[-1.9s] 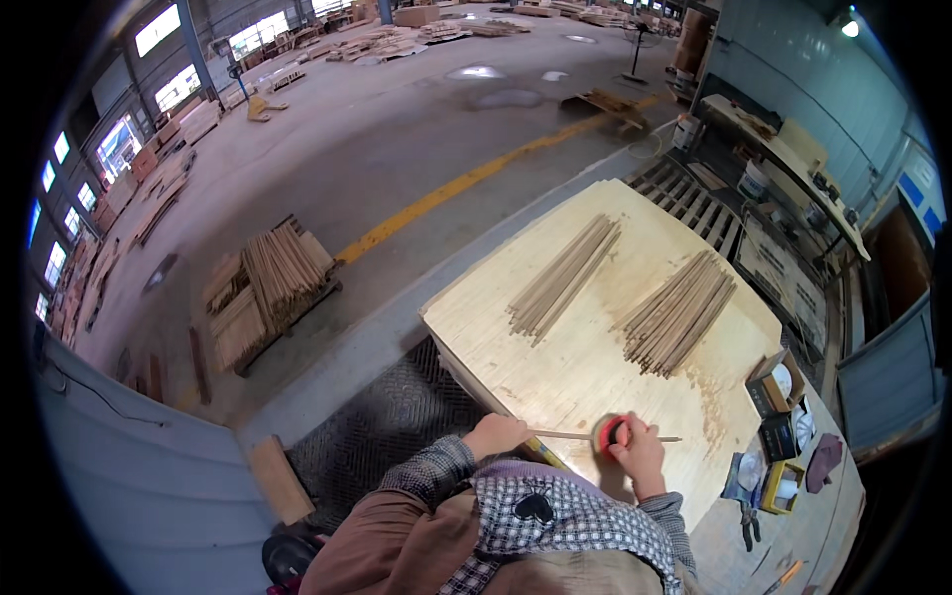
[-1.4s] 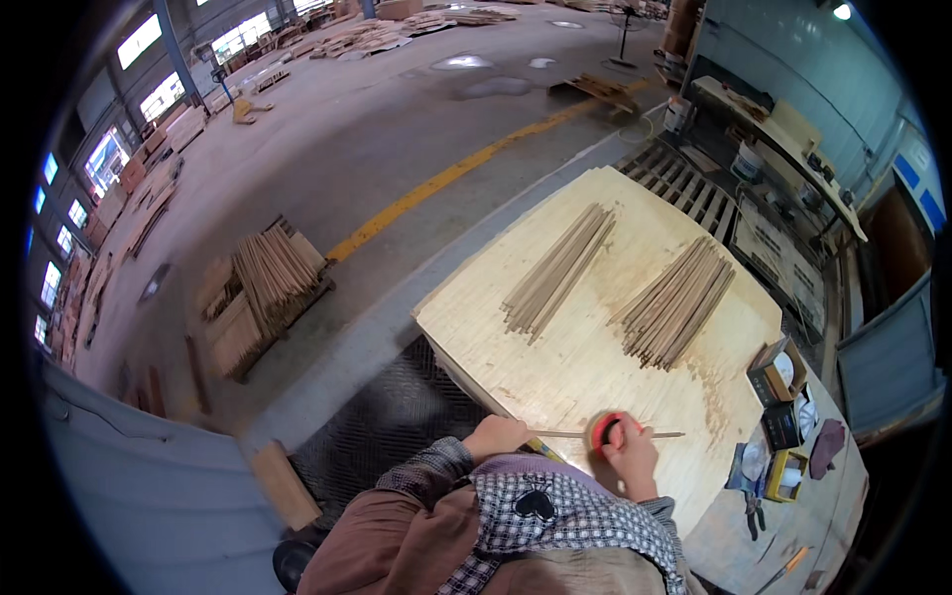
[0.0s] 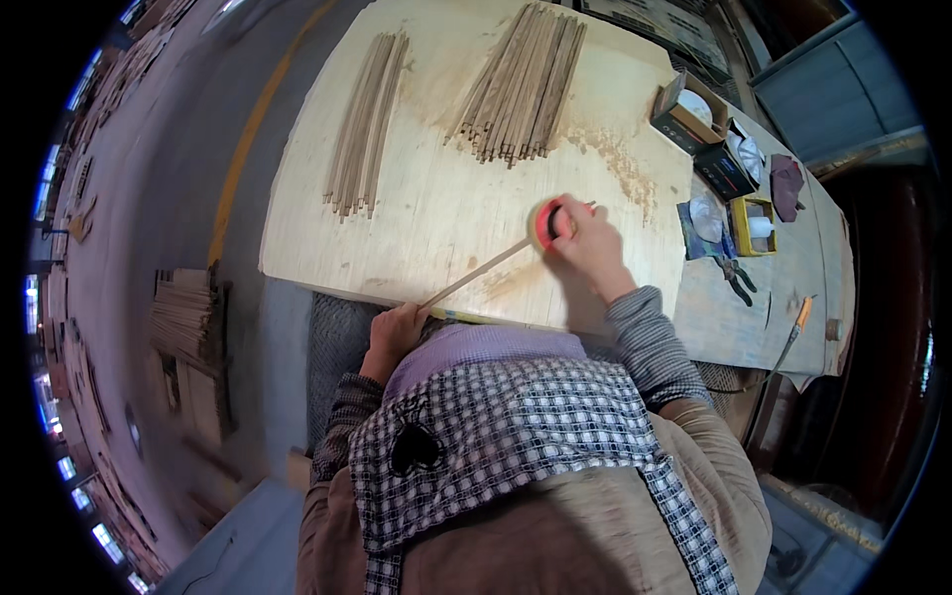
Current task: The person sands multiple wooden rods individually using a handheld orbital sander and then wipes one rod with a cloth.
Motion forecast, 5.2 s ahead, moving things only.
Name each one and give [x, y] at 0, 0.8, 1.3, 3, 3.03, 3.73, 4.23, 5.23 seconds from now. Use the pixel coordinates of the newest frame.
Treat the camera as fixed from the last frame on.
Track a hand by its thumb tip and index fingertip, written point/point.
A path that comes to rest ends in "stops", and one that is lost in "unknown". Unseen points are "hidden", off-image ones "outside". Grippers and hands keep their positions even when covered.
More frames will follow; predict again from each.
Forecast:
red orbital sander: [555, 225] [503, 246] [515, 233] [554, 210] [560, 206] [542, 218] [505, 241] [501, 249]
right hand: [563, 237]/[566, 199] [506, 264]/[497, 227] [526, 246]/[518, 202] [562, 219]/[562, 177] [565, 215]/[565, 174] [545, 226]/[541, 187] [511, 260]/[501, 218] [509, 262]/[498, 225]

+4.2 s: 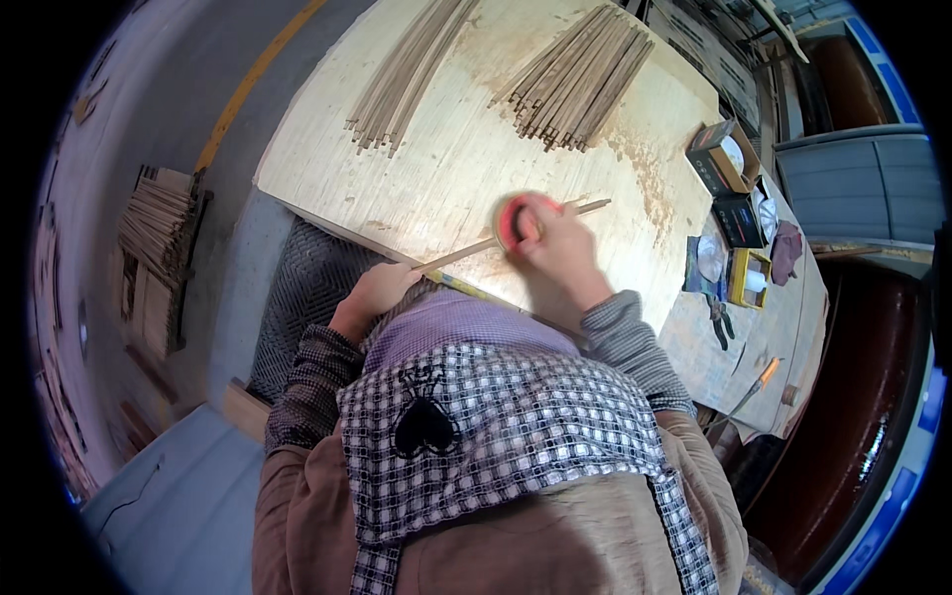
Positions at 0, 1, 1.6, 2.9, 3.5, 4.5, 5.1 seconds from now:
thin wooden rod: [495, 241] [497, 237] [505, 232] [500, 238] [509, 224] [515, 199] [549, 194]
red orbital sander: [525, 223] [520, 230] [563, 206] [499, 236] [473, 241] [683, 321] [709, 336]
left hand: [417, 273]/[407, 278] [424, 272]/[412, 279] [420, 278]/[407, 276] [416, 268]/[410, 275] [419, 274]/[405, 277] [413, 237]/[396, 241] [482, 268]/[460, 280]
right hand: [526, 244]/[528, 200] [524, 245]/[524, 206] [571, 218]/[580, 180] [509, 255]/[504, 214] [478, 259]/[474, 222] [677, 322]/[718, 323] [733, 352]/[742, 355]

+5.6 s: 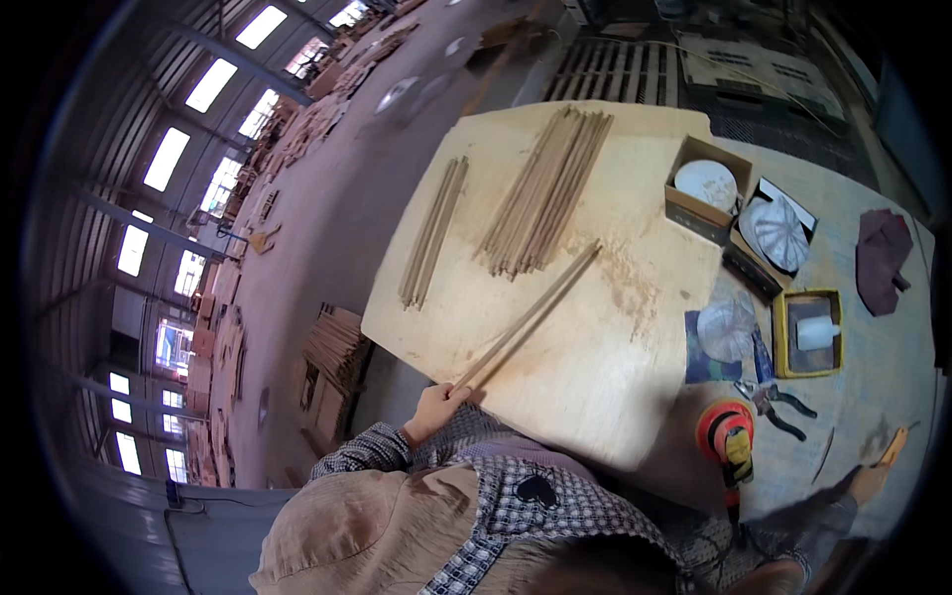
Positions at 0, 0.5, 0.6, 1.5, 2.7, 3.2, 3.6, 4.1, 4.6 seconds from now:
thin wooden rod: [522, 318] [542, 296] [539, 289] [471, 310] [421, 296] [428, 289] stops
orange air blow gun: [892, 448] hidden hidden [528, 427] [425, 332] [423, 387] [435, 439] [438, 377] [419, 326]
left hand: [470, 388]/[457, 398] [481, 370]/[473, 382] [480, 366]/[473, 376] [424, 363]/[423, 369] [388, 331]/[391, 339] stops

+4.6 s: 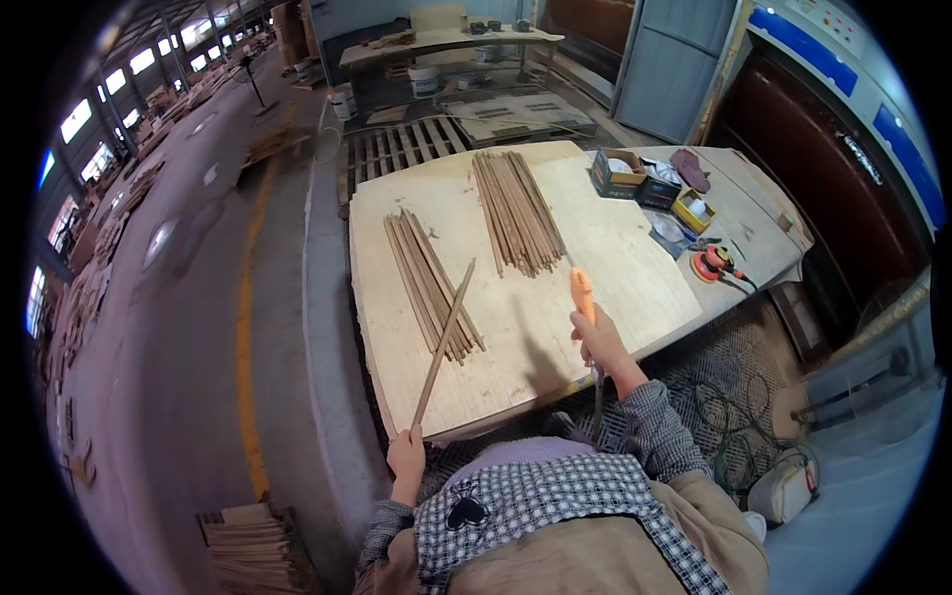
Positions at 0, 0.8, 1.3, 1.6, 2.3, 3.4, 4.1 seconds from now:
thin wooden rod: [440, 350] [449, 285] [503, 251] [515, 244] [540, 223] [531, 154] [553, 207]
orange air blow gun: [583, 299] [625, 353] [624, 387] [629, 327] [648, 302] [633, 330] [733, 284]
left hand: [416, 426]/[413, 439] [418, 345]/[409, 354] [460, 267]/[451, 258] [476, 260]/[468, 243] [501, 230]/[492, 217] [532, 248]/[527, 257] [547, 288]/[544, 303]
right hand: [578, 312]/[578, 313] [619, 369]/[609, 363] [626, 395]/[610, 377] [645, 362]/[641, 345] [661, 333]/[651, 314] [645, 345]/[637, 341] [722, 290]/[717, 294]

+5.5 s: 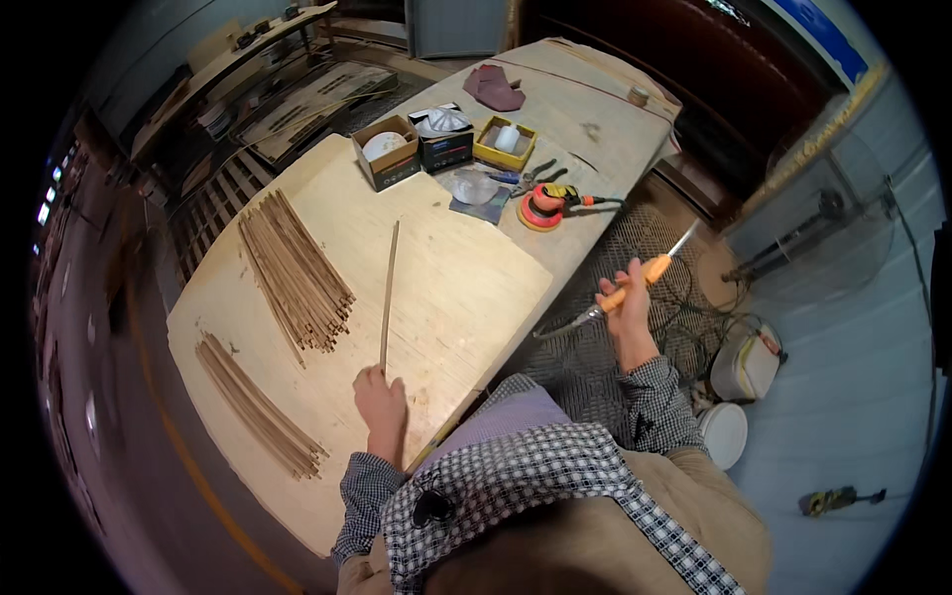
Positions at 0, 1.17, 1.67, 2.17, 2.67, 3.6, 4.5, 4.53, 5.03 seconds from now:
thin wooden rod: [387, 305] [383, 340] stops
orange air blow gun: [643, 278] [640, 379] [626, 383] [619, 387] [614, 405] [570, 420] [565, 415] [561, 417] [526, 387]
left hand: [397, 380]/[379, 369] [629, 387]/[628, 377] [615, 391]/[611, 385] [606, 397]/[601, 387] [598, 414]/[591, 411] [554, 431]/[553, 432] [554, 422]/[550, 422] [549, 425]/[545, 425] [542, 396]/[516, 383]
right hand: [637, 259]/[621, 274] [656, 344]/[657, 334] [624, 331]/[628, 323] [644, 323]/[639, 327] [651, 335]/[653, 336] [596, 371]/[587, 360] [599, 369]/[579, 345] [600, 368]/[583, 345] [529, 424]/[514, 389]

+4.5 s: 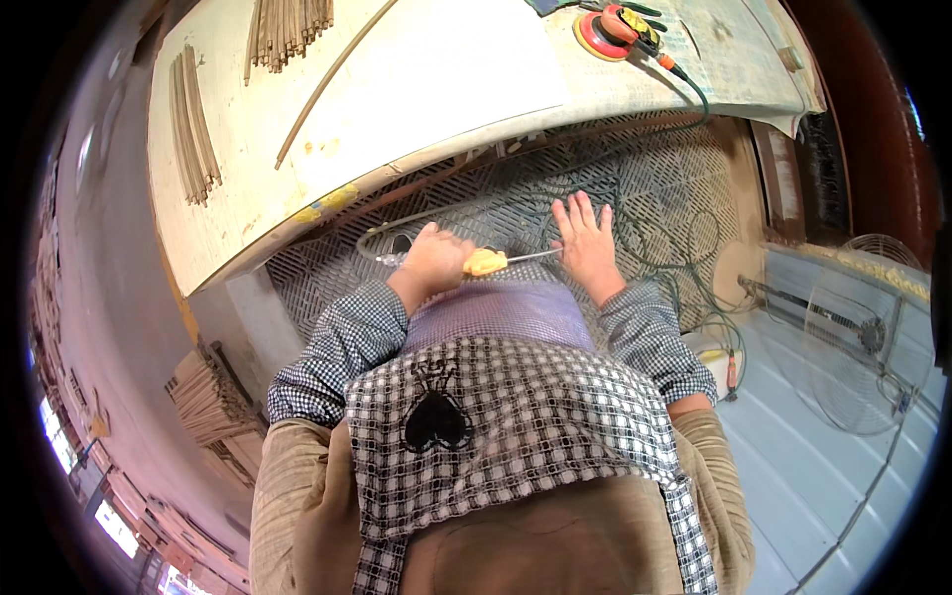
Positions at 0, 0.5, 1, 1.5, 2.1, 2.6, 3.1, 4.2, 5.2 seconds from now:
thin wooden rod: [332, 71] [332, 71] [332, 71] [332, 71] [356, 34] [347, 41] [365, 35] [376, 49] [212, 70]
orange air blow gun: [482, 262] [430, 199] [360, 195] [367, 218] [632, 130] [644, 291] [772, 157] [720, 48] outside
left hand: [462, 262]/[460, 260] [463, 218]/[445, 185] [352, 235]/[343, 227] [317, 245]/[314, 234] [315, 137]/[311, 133] [317, 135]/[325, 145] [331, 140]/[331, 154] [362, 166]/[359, 177] [185, 143]/[185, 138]
right hand: [563, 243]/[562, 204] [427, 241]/[437, 189] [385, 227]/[380, 185] [404, 240]/[409, 216] [607, 135]/[611, 144] [627, 301]/[631, 285] [773, 163]/[778, 146] [710, 46]/[714, 45] [333, 68]/[308, 53]

